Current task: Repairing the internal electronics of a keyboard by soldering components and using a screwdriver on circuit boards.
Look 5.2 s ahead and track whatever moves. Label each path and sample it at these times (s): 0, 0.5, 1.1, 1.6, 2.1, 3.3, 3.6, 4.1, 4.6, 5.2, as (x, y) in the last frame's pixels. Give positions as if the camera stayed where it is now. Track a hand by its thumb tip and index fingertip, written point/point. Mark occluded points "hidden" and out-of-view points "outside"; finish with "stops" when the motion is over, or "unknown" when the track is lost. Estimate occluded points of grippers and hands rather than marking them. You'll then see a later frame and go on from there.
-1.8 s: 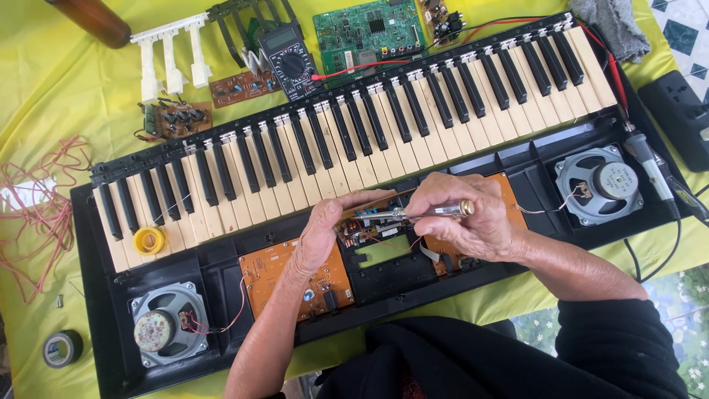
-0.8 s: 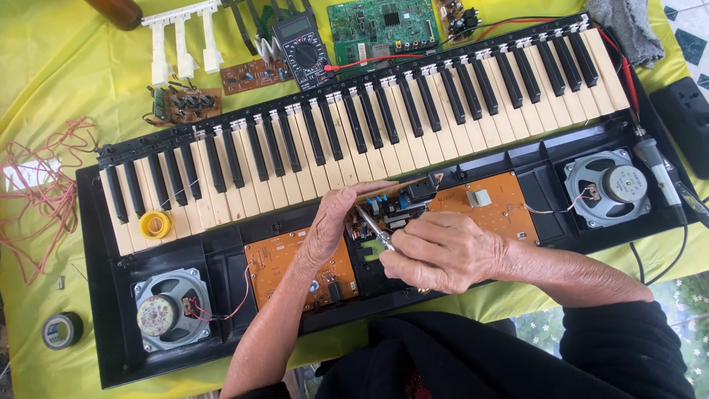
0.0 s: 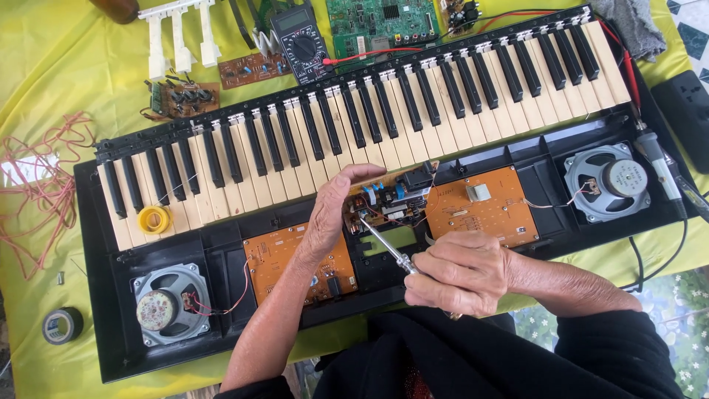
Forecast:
yellow power supply circuit board: (388, 198) (384, 192) (384, 190) (381, 186) (377, 178) (379, 177) (376, 177) (376, 176) (376, 175) (379, 191)
clear tester screwdriver with brass cap: (407, 264) (406, 230) (406, 226) (417, 225) (403, 207) (392, 213) (392, 212) (393, 213) (402, 208) (421, 198)
left hand: (344, 176)/(382, 171) (339, 171)/(364, 159) (371, 179)/(371, 157) (345, 178)/(356, 166) (337, 152)/(332, 144) (341, 161)/(349, 145) (339, 163)/(349, 144) (340, 155)/(340, 143) (338, 157)/(335, 145) (339, 166)/(347, 153)
right hand: (407, 290)/(406, 282) (412, 259)/(405, 246) (406, 250)/(402, 238) (420, 245)/(418, 232) (403, 218)/(402, 207) (397, 223)/(387, 216) (399, 224)/(390, 215) (396, 223)/(390, 216) (406, 217)/(399, 209) (430, 202)/(433, 195)

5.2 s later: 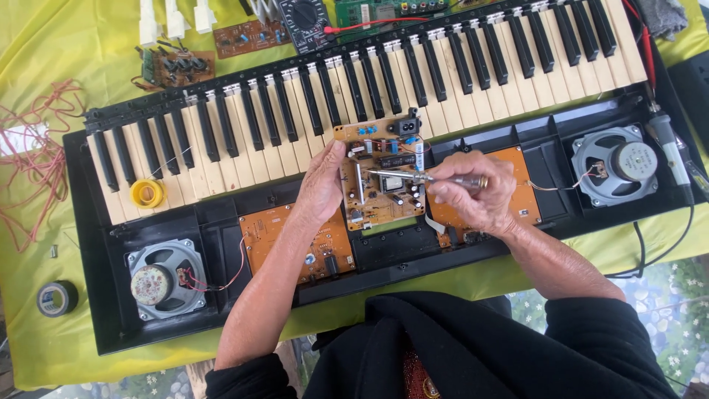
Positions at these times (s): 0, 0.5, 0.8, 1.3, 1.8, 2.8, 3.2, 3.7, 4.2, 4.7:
yellow power supply circuit board: (380, 171) (376, 186) (374, 183) (381, 171) (367, 157) (373, 150) stops
clear tester screwdriver with brass cap: (424, 177) (446, 154) (444, 170) (468, 158) (472, 156) (413, 193) (419, 185) (414, 199) (399, 204) (384, 212)
left hand: (339, 142)/(348, 130) (327, 160)/(341, 155) (321, 159)/(334, 153) (348, 133)/(345, 132) (315, 135)/(308, 140) (330, 124)/(328, 117) (331, 128)/(335, 110) (332, 125)/(338, 106) (330, 126)/(339, 107) (334, 124)/(343, 105)
right hand: (434, 182)/(437, 174) (470, 144)/(461, 146) (460, 153)/(453, 158) (494, 133)/(476, 147) (499, 129)/(481, 144) (410, 200)/(406, 192) (416, 188)/(413, 183) (409, 204)/(407, 200) (399, 212)/(392, 206) (385, 224)/(379, 219)

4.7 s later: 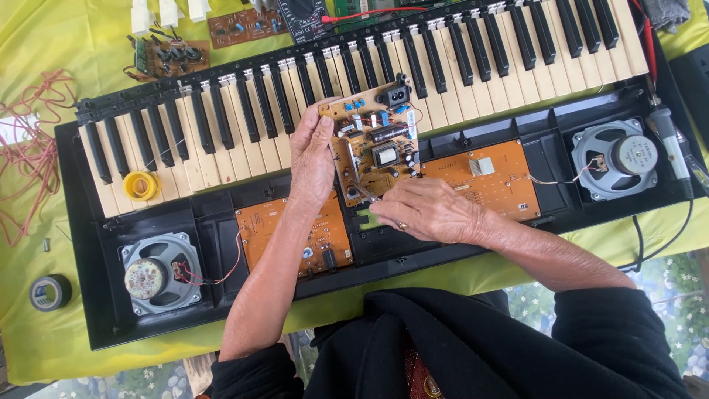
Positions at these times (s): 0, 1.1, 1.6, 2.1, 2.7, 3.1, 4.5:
clear tester screwdriver with brass cap: (379, 204) (376, 204) (381, 203) (399, 206) (385, 223) (380, 226) (487, 124)
left hand: (328, 114)/(338, 95) (320, 174)/(325, 171) (345, 185)/(341, 188) (342, 182)/(338, 187) (343, 182)/(339, 188) (346, 183)/(343, 190) (339, 183)/(340, 185)
right hand: (380, 216)/(374, 211) (389, 220)/(369, 210) (389, 217)/(371, 209) (405, 220)/(399, 208) (387, 235)/(381, 230) (380, 239)/(374, 231) (449, 110)/(444, 102)

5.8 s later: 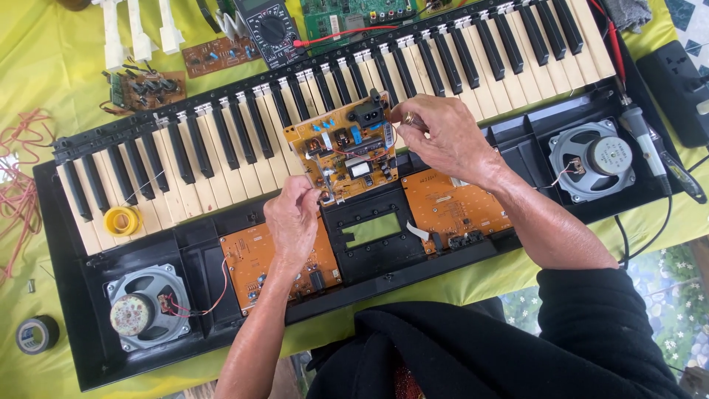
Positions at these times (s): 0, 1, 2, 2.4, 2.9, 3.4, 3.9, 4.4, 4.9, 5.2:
clear tester screwdriver with brass cap: (427, 125) (415, 125) (410, 126) (411, 126) (413, 127) stops
right hand: (401, 123)/(391, 119) (400, 133)/(399, 129) (395, 132)/(394, 126) (395, 136)/(395, 129) (398, 138)/(397, 131) (398, 137)/(399, 134) stops

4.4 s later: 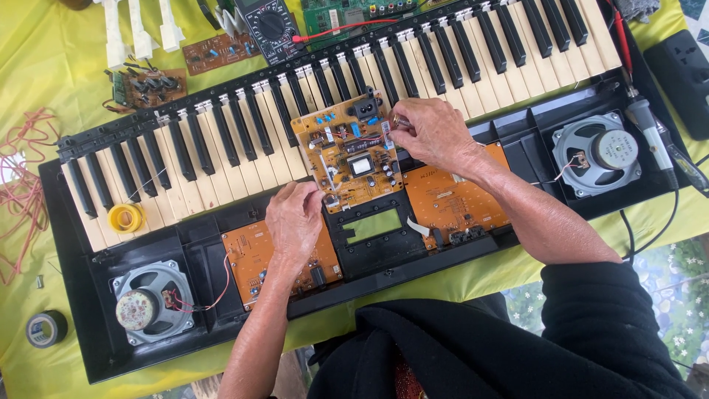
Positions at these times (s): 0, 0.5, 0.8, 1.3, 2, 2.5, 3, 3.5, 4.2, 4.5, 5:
yellow power supply circuit board: (349, 151) (350, 151) (350, 155) (351, 159) (362, 186) (365, 200) (367, 208) (369, 213) (362, 195) (352, 148) (352, 149)
clear tester screwdriver with brass cap: (411, 125) (413, 124) (412, 128) (412, 130) (421, 152) (418, 160) (417, 167) (416, 171) (421, 156) (434, 132) (435, 131)
left hand: (319, 191)/(319, 197) (318, 191)/(317, 196) (318, 190)/(317, 195) (316, 191)/(317, 201) (323, 216)/(325, 227) (322, 229)/(324, 240) (328, 237)/(324, 246) (332, 241)/(329, 246) (323, 226)/(323, 237) (305, 175)/(307, 185) (307, 170)/(307, 178)
right hand: (397, 132)/(400, 130) (399, 128)/(404, 129) (395, 131)/(403, 132) (397, 128)/(405, 137) (410, 158)/(420, 166) (409, 169)/(417, 176) (410, 178)/(424, 185) (409, 186)/(432, 186) (402, 166)/(416, 175) (415, 126)/(414, 133) (416, 126)/(413, 133)

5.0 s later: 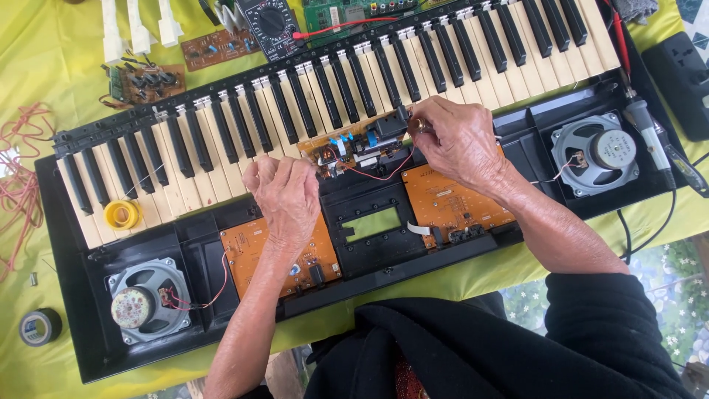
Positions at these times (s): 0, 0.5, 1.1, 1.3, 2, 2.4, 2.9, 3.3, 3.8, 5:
yellow power supply circuit board: (354, 145) (363, 135) (369, 123) (372, 123) (379, 120) (377, 118) (381, 122) stops
clear tester screwdriver with brass cap: (438, 129) (444, 118) (442, 98) (445, 95) (454, 96) (454, 95) (532, 80) (445, 169) (351, 226) (336, 203)
left hand: (309, 166)/(308, 175) (313, 161)/(314, 173) (327, 157)/(325, 166) (330, 160)/(329, 167) (336, 154)/(335, 161) (335, 153)/(335, 158) (301, 163)/(303, 159) (356, 316)/(361, 278) (381, 381)/(408, 347) (302, 200)/(316, 201)
right hand: (419, 123)/(416, 130) (424, 118)/(422, 122) (432, 97)/(429, 108) (435, 93)/(431, 105) (438, 93)/(434, 102) (434, 97)/(432, 101) (493, 75)/(488, 78) (411, 177)/(401, 181) (329, 250)/(324, 232) (325, 208)/(325, 204)

